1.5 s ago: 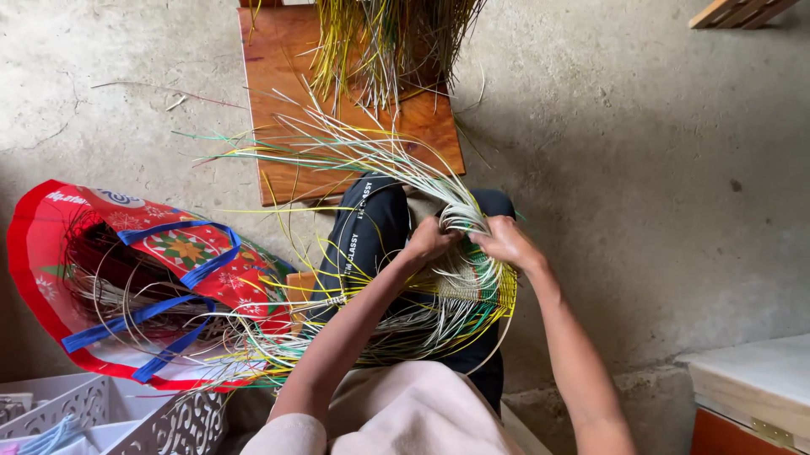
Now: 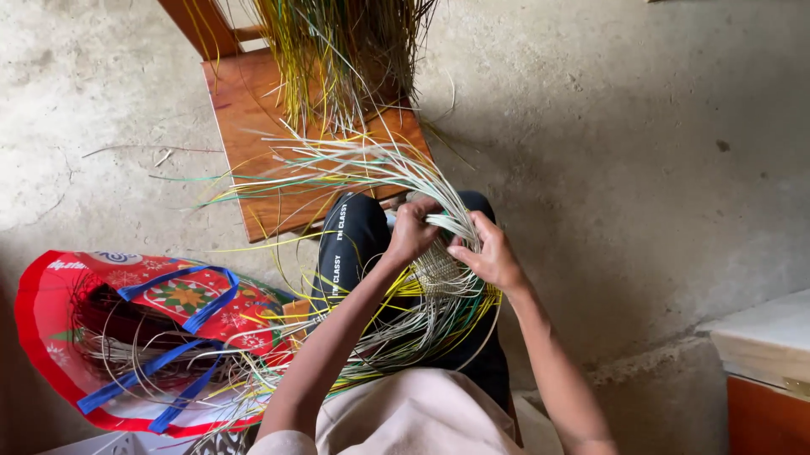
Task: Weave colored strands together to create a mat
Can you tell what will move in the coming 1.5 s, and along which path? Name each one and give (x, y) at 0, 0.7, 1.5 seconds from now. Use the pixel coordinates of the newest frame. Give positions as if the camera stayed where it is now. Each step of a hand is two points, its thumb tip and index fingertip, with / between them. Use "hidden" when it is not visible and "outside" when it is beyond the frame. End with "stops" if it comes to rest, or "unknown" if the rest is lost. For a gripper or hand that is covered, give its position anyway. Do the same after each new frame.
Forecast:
left hand: (439, 219)/(444, 208) (455, 208)/(455, 186) (396, 140)/(385, 123)
right hand: (447, 254)/(454, 225) (462, 249)/(470, 226) (470, 279)/(481, 280)

